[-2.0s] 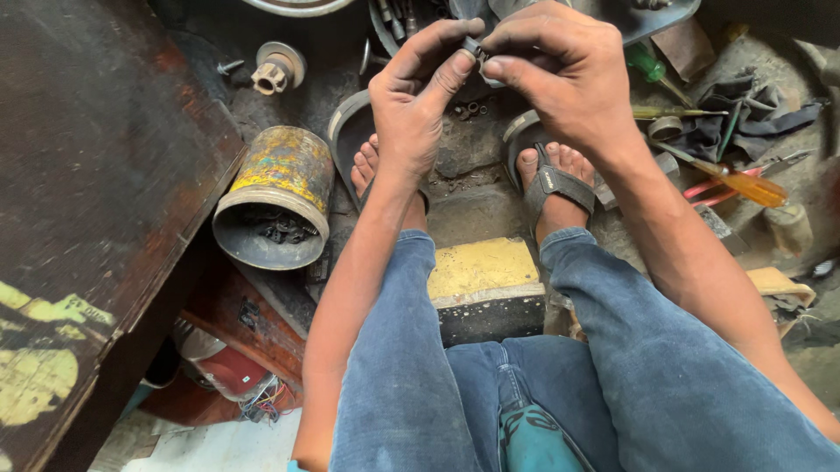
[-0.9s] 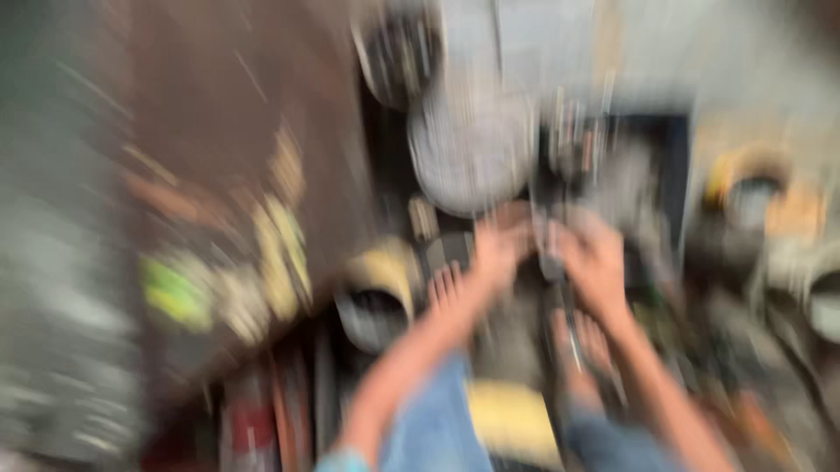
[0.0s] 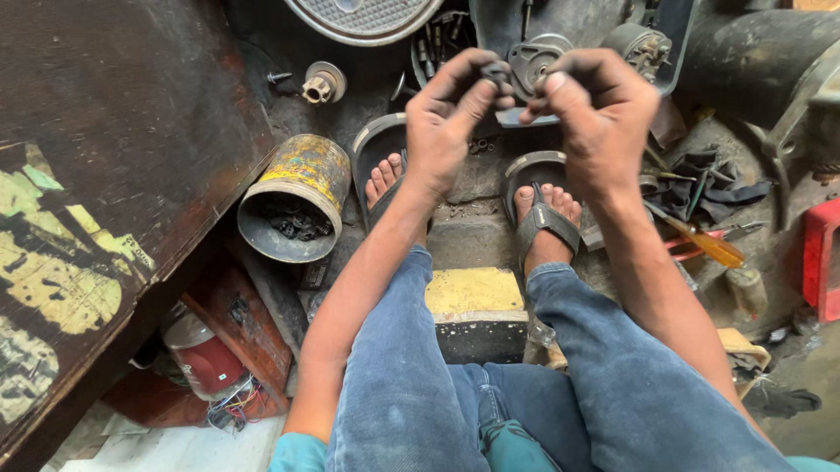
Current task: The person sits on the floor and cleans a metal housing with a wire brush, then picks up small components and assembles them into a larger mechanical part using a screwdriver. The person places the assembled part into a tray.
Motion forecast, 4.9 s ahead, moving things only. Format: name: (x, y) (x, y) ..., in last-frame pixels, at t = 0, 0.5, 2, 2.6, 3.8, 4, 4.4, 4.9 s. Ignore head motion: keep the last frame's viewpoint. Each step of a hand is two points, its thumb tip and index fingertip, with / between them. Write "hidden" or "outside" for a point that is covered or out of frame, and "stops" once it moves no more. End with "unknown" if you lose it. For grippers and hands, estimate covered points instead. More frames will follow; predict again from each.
small black plastic brush holder: (496, 73) (499, 86) (534, 112) (530, 126) (522, 148) (524, 156) hidden hidden
small metal coil spring: (517, 80) (512, 90) (539, 111) (537, 125) (526, 149) (529, 157) (528, 172) hidden
left hand: (490, 90)/(493, 57) (487, 95)/(494, 62) (519, 123)/(527, 105) (525, 132)/(526, 106) (508, 155)/(514, 146) (513, 159)/(518, 144) (515, 175)/(519, 154) (514, 181)/(522, 156)
right hand: (550, 75)/(546, 72) (525, 93)/(534, 87) (546, 118)/(557, 101) (543, 123)/(550, 118) (525, 150)/(544, 134) (519, 162)/(542, 141) (532, 172)/(531, 160) (545, 179)/(526, 176)

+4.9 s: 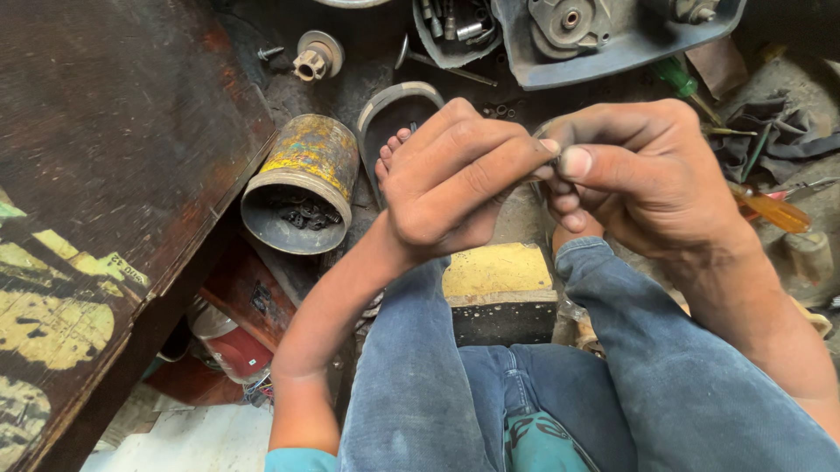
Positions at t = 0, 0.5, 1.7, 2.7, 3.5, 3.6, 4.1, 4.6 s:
small black plastic brush holder: hidden hidden hidden hidden hidden (468, 126) (510, 137) (533, 163)
small metal coil spring: hidden hidden hidden hidden hidden (600, 123) (561, 155) (541, 163)
left hand: (535, 163)/(544, 135) (546, 170)/(539, 141) (513, 209)/(510, 243) (556, 180)/(558, 171) (506, 137)/(517, 118) (488, 132)/(493, 92) (516, 159)/(493, 104) (534, 188)/(520, 149)
right hand: (573, 154)/(551, 152) (573, 175)/(571, 159) (555, 251)/(546, 218) (554, 192)/(564, 149) (589, 117)/(577, 109) (613, 126)/(594, 109) (580, 167)/(585, 139) (550, 170)/(560, 143)

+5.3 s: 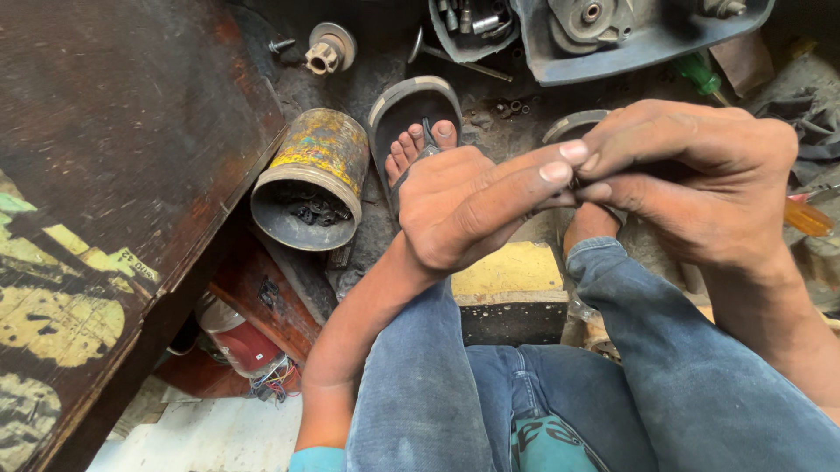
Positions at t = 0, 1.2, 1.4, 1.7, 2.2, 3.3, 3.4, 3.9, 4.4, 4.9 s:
small black plastic brush holder: (568, 185) (549, 212) (525, 175) (533, 172) (542, 189) (522, 142) (531, 140) (560, 159) (555, 166) (561, 182)
small metal coil spring: (576, 182) (549, 186) (545, 186) (554, 179) (555, 192) (527, 143) (536, 141) (570, 157) (566, 162) (571, 181)
green-handled screwdriver: (711, 87) (711, 87) (711, 87) (711, 87) (711, 87) (696, 89) (677, 106) (799, 188) (774, 243) (771, 276)
left hand: (565, 186)/(553, 153) (540, 219)/(533, 146) (514, 185)/(491, 118) (523, 184)/(500, 127) (536, 204)/(539, 146) (522, 154)/(531, 119) (529, 155)/(540, 117) (552, 175)/(561, 144) (550, 185)/(570, 152) (557, 194)/(576, 170)
right hand: (595, 178)/(594, 156) (572, 217)/(566, 174) (566, 198)/(552, 145) (578, 171)/(578, 140) (579, 180)/(581, 152) (700, 116)/(711, 100) (688, 125)/(696, 111) (749, 189)/(777, 178) (716, 224)/(719, 219) (707, 266)/(684, 255)

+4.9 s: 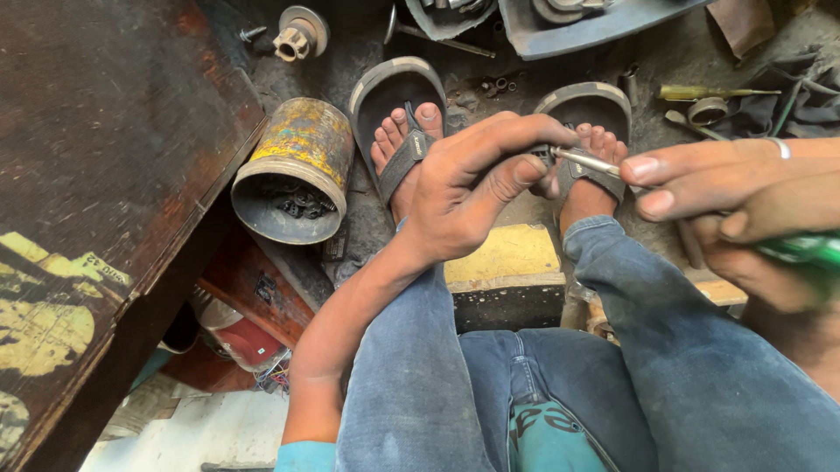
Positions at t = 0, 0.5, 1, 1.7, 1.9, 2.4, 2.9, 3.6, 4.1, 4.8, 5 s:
small black plastic brush holder: (542, 155) (554, 182) (552, 175) (559, 187) (564, 186) (560, 161) (529, 136) hidden hidden (514, 83) (515, 95)
small metal coil spring: (553, 153) hidden hidden (568, 188) (575, 186) (565, 163) (539, 133) hidden hidden hidden hidden
green-handled screwdriver: (764, 241) (774, 260) (715, 200) (756, 190) (759, 182) (722, 166) (694, 178) (653, 86) (687, 55) (701, 123) (701, 123)
left hand: (538, 167)/(558, 141) (557, 200)/(580, 154) (547, 185)/(560, 149) (560, 202)/(565, 163) (564, 193)/(561, 154) (541, 166)/(536, 139) (510, 144)/(500, 123) (490, 92)/(488, 47) (422, 93)/(430, 62) (517, 121)/(547, 42) (518, 132)/(550, 52)
right hand: (697, 235)/(674, 224) (695, 257)/(662, 225) (728, 214)/(720, 224) (794, 210)/(751, 223) (787, 202)/(752, 214) (700, 197)/(707, 178) (638, 187)/(647, 113) (635, 80)/(657, 31) (657, 43)/outside (533, 94)/(529, 51) (543, 97)/(536, 64)

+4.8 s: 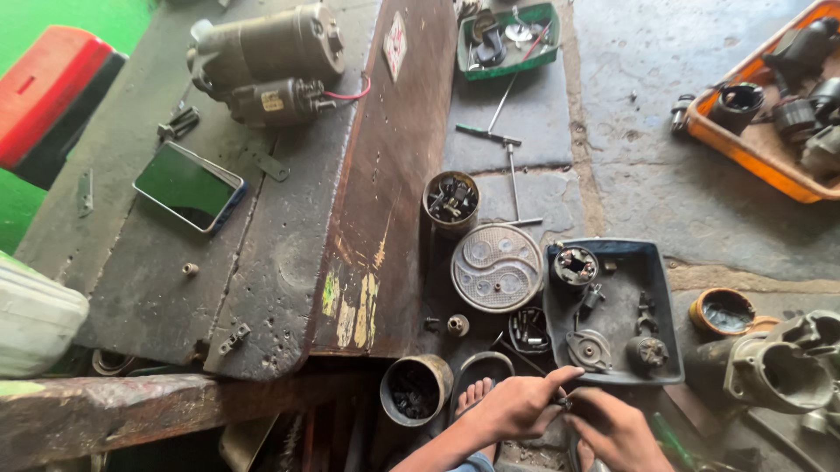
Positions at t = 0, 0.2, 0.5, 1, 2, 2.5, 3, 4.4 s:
small black plastic brush holder: (563, 399) (563, 403) (562, 407) (532, 394) (572, 436) hidden hidden (568, 466)
small metal coil spring: hidden hidden hidden (606, 412) (577, 435) (577, 440) (572, 439) (574, 471)
left hand: (563, 413)/(578, 368) (564, 419)/(580, 373) (566, 423)/(583, 377) (529, 399)/(539, 388) (553, 419)/(566, 405) (554, 436)/(566, 418) (555, 442)/(563, 426) (560, 468)/(564, 451)
right hand: (576, 421)/(574, 394) (582, 421)/(577, 399) (585, 424)/(581, 405) (617, 417)/(613, 411) (588, 450)/(583, 439) (582, 451)/(584, 436) (577, 447)/(580, 428) outside/(582, 456)

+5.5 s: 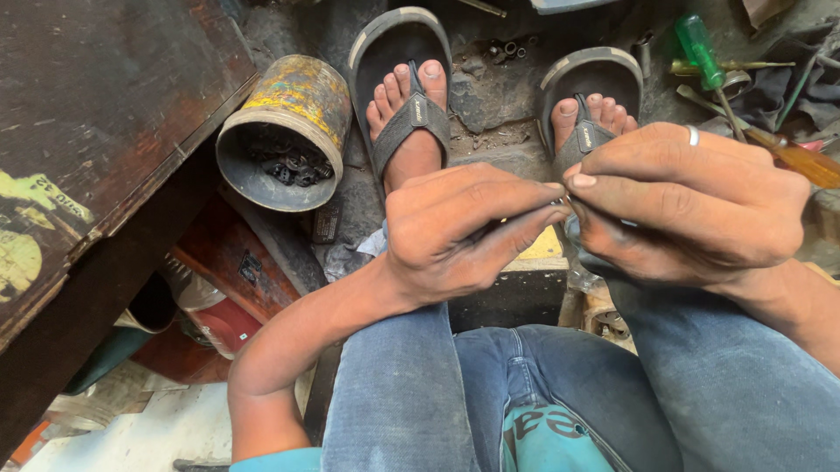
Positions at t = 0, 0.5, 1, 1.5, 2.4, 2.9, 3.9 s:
small metal coil spring: (563, 199) (552, 204) (542, 208) (552, 209) hidden hidden hidden
left hand: (560, 212)/(551, 186) (543, 222)/(540, 205) (532, 217)/(527, 188) (531, 221)/(535, 191) (492, 213)/(498, 198) (494, 198)/(507, 183) (547, 219)/(550, 168)
right hand: (571, 188)/(581, 170) (556, 223)/(571, 197) (566, 201)/(563, 181) (571, 207)/(564, 180) (534, 214)/(502, 186) (519, 194)/(516, 167) (561, 192)/(573, 177)

